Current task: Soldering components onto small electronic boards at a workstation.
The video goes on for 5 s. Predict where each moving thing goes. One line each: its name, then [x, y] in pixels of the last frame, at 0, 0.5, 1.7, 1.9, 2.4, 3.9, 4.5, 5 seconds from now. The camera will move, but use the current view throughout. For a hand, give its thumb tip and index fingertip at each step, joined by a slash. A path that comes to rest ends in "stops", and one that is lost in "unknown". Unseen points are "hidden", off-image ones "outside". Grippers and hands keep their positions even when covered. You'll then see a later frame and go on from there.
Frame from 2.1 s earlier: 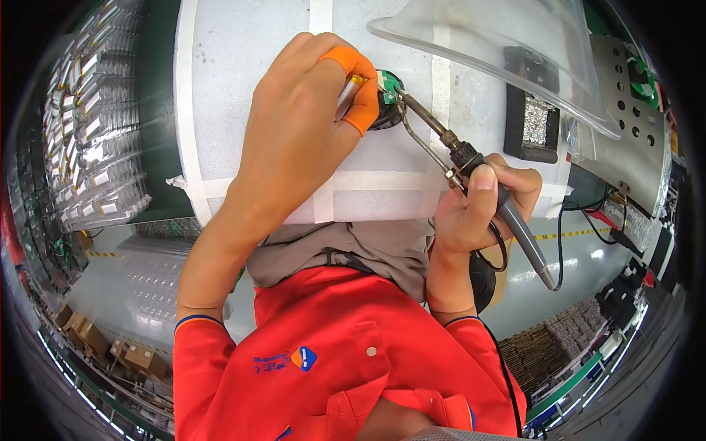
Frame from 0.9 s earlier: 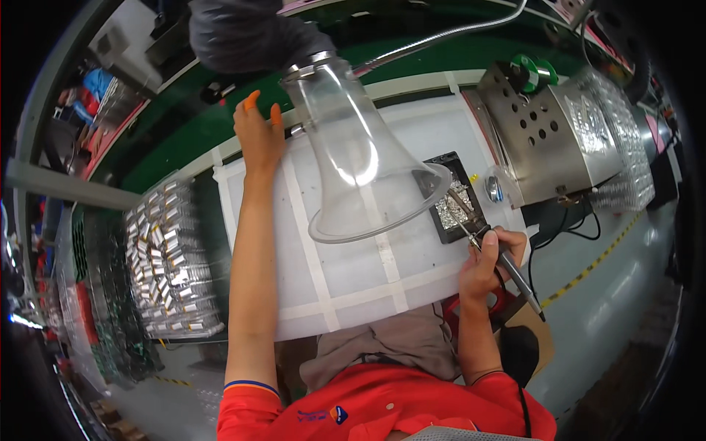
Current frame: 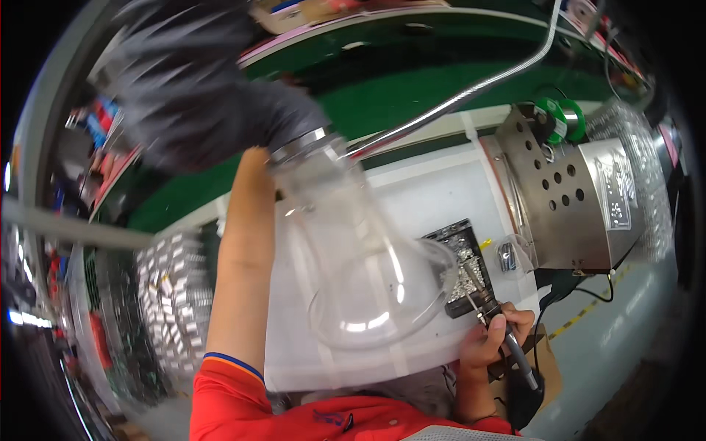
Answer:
soldering iron: [499, 325] [507, 307] [420, 346] [405, 334] [391, 333] [386, 330] [404, 331] [426, 328]
black oval housing with green board: [245, 232] [274, 289] [321, 309] [321, 309] [321, 309] [321, 309] [317, 302] [248, 176]
silver pouch battery with yellow tape: hidden hidden [290, 322] [304, 298] [304, 306] [305, 304] [297, 298] [251, 176]
left hand: [301, 86]/[286, 79] [285, 293]/[262, 283] [307, 327]/[300, 313] [310, 306]/[308, 294] [310, 307]/[312, 303] [311, 305]/[311, 301] [306, 296]/[302, 292] [221, 197]/[216, 189]
right hand: [499, 318]/[504, 317] [517, 300]/[514, 307] [419, 343]/[430, 339] [396, 326]/[406, 322] [384, 324]/[395, 326] [374, 325]/[390, 318] [395, 325]/[410, 324] [417, 320]/[427, 318]

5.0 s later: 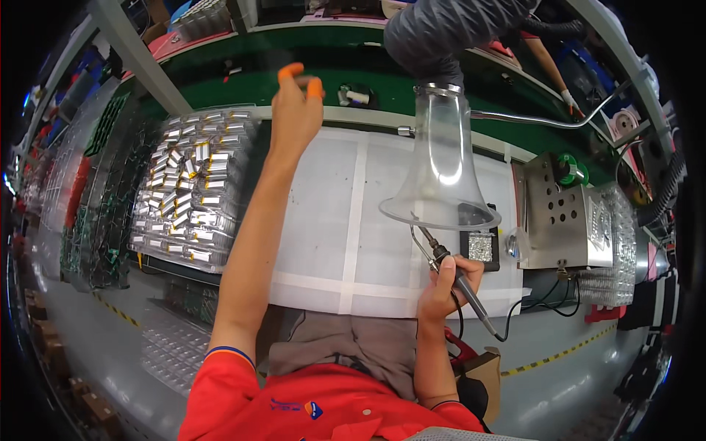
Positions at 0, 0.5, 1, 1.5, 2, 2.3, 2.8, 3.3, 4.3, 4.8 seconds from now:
soldering iron: [452, 270] [446, 268] [494, 291] [502, 297] [503, 296] [509, 290] [512, 285] [515, 291] [503, 315] [430, 276]
black oval housing with green board: hidden hidden hidden hidden hidden [363, 96] [371, 229] stops
silver pouch battery with yellow tape: hidden hidden hidden hidden hidden hidden hidden hidden [228, 230] [378, 280]
left hand: [323, 97]/[317, 91] [337, 99]/[333, 88] [346, 103]/[344, 93] [396, 59]/[390, 37] [396, 65]/[390, 51] [364, 106]/[347, 86] [287, 216]/[274, 192] [178, 219]/[156, 224] [229, 232]/[218, 219] [383, 288]/[385, 274]
right hand: [450, 259]/[455, 263] [441, 258]/[450, 262] [498, 283]/[501, 287] [509, 294]/[505, 299] [509, 292]/[506, 297] [519, 284]/[512, 291] [522, 275]/[519, 282] [524, 282]/[519, 288] [508, 307]/[509, 305] [401, 289]/[425, 261]

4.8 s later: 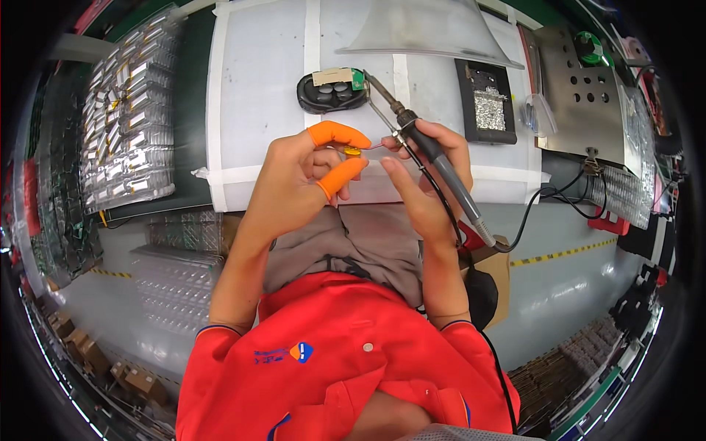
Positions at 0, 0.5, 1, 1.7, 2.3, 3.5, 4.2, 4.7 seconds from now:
soldering iron: [426, 146] [425, 144] [420, 148] [439, 142] [435, 132] [439, 120] [448, 120] [445, 116]
silver pouch battery with yellow tape: [352, 154] [354, 155] [351, 181] [308, 94] [314, 85] [319, 88] [321, 81] [321, 79]
left hand: [360, 165]/[362, 145] [363, 166]/[363, 151] [360, 164]/[362, 157] [322, 96]/[322, 89] [321, 82]/[326, 75] [333, 79]/[332, 77] [331, 78]/[331, 74] [341, 73]/[330, 71]
right hand: [387, 165]/[417, 124] [383, 162]/[414, 122] [380, 165]/[411, 125] [424, 137]/[433, 126] [423, 120]/[429, 119] [427, 106]/[432, 108] [438, 108]/[442, 110] [430, 103]/[437, 107]

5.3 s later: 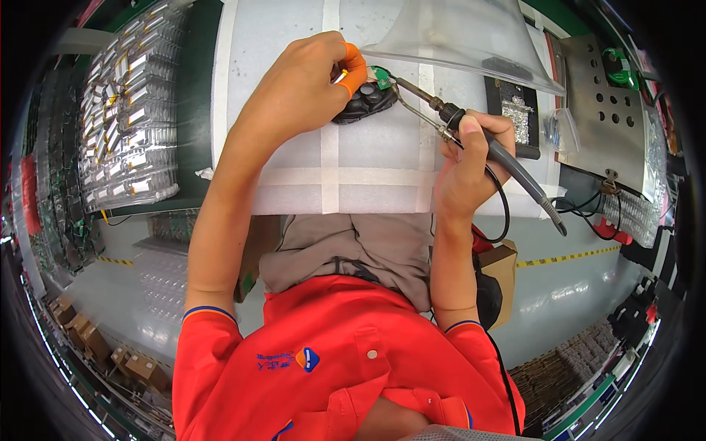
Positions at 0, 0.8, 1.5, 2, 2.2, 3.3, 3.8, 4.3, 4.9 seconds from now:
soldering iron: [477, 135] [545, 190] [545, 191] [542, 199] [549, 194] [561, 183] [565, 196] [477, 176] [452, 147]
black oval housing with green board: [365, 96] outside hidden hidden hidden hidden hidden hidden hidden
black oval housing with green board: hidden hidden hidden outside outside [372, 120] stops
silver pouch battery with yellow tape: hidden hidden hidden hidden hidden hidden [115, 151] [295, 123] [375, 167]
left hand: [356, 74]/[348, 69] outside outside unknown
right hand: [471, 119]/[471, 121] [554, 182]/[551, 181] [553, 187]/[549, 186] [550, 199]/[545, 202] [556, 193]/[551, 193] [572, 176]/[566, 177] [576, 193]/[569, 191] [475, 180]/[484, 167] [407, 167]/[445, 126]

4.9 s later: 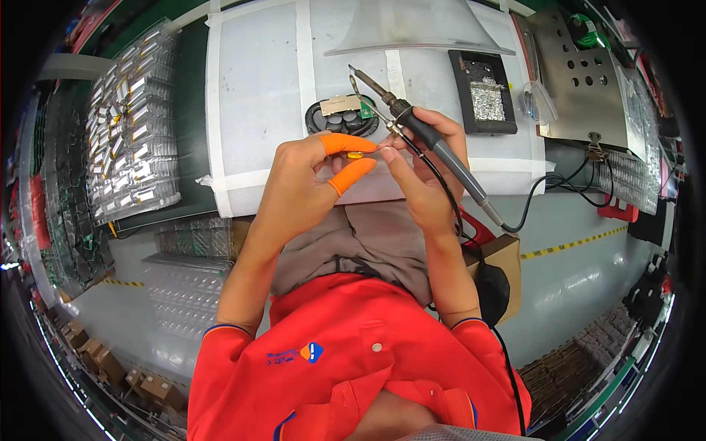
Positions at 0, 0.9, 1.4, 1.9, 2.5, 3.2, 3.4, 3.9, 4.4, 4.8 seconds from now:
soldering iron: [424, 130] [448, 154] [449, 150] [455, 137] [455, 136] [460, 135] [454, 137] [453, 136] [452, 137] [487, 144]
silver pouch battery with yellow tape: [354, 158] [326, 115] [327, 114] [328, 107] [329, 110] [328, 109] [329, 103] [331, 100] [332, 100] [317, 98]
left hand: [367, 167]/[365, 149] [334, 112]/[339, 103] [342, 109]/[339, 102] [339, 103]/[338, 95] [343, 105]/[339, 98] [344, 101]/[337, 95] [349, 98]/[341, 94] [343, 101]/[344, 93] [345, 101]/[345, 93] [342, 103]/[331, 100]
right hand: [384, 154]/[414, 111] [434, 142]/[440, 143] [438, 136]/[444, 138] [450, 125]/[454, 128] [441, 121]/[444, 125] [452, 121]/[456, 122] [446, 127]/[451, 126] [441, 125]/[446, 125] [439, 128]/[446, 128] [489, 134]/[491, 137]

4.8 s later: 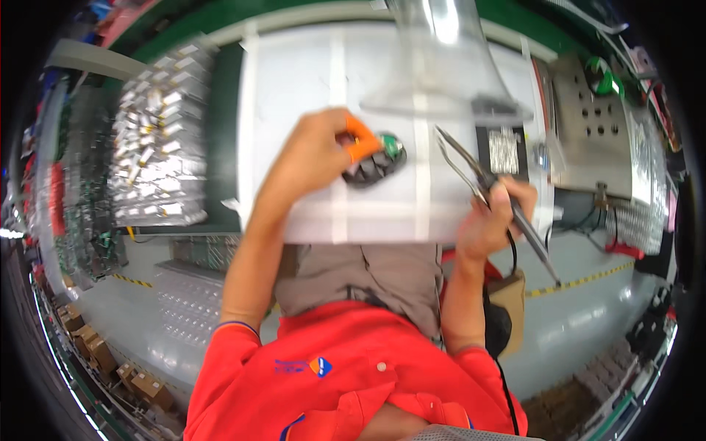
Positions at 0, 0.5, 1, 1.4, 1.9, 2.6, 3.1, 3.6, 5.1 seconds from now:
soldering iron: [500, 196] [528, 200] [531, 208] [535, 206] [546, 234] [542, 177] [540, 168] [541, 166] [544, 159]
black oval housing with green board: [374, 159] outside hidden hidden hidden hidden hidden hidden hidden
silver pouch battery with yellow tape: [346, 139] [266, 10] hidden hidden hidden hidden hidden hidden hidden
left hand: [370, 147]/[360, 142] outside/[264, 0] outside outside outside outside outside stops
right hand: [502, 187]/[503, 189] [534, 192]/[534, 191] [533, 192]/[532, 192] [543, 203]/[543, 198] [558, 246]/[549, 216] [538, 156]/[536, 152] [536, 149]/[534, 146] [534, 146]/[530, 141] [533, 140]/[527, 136]

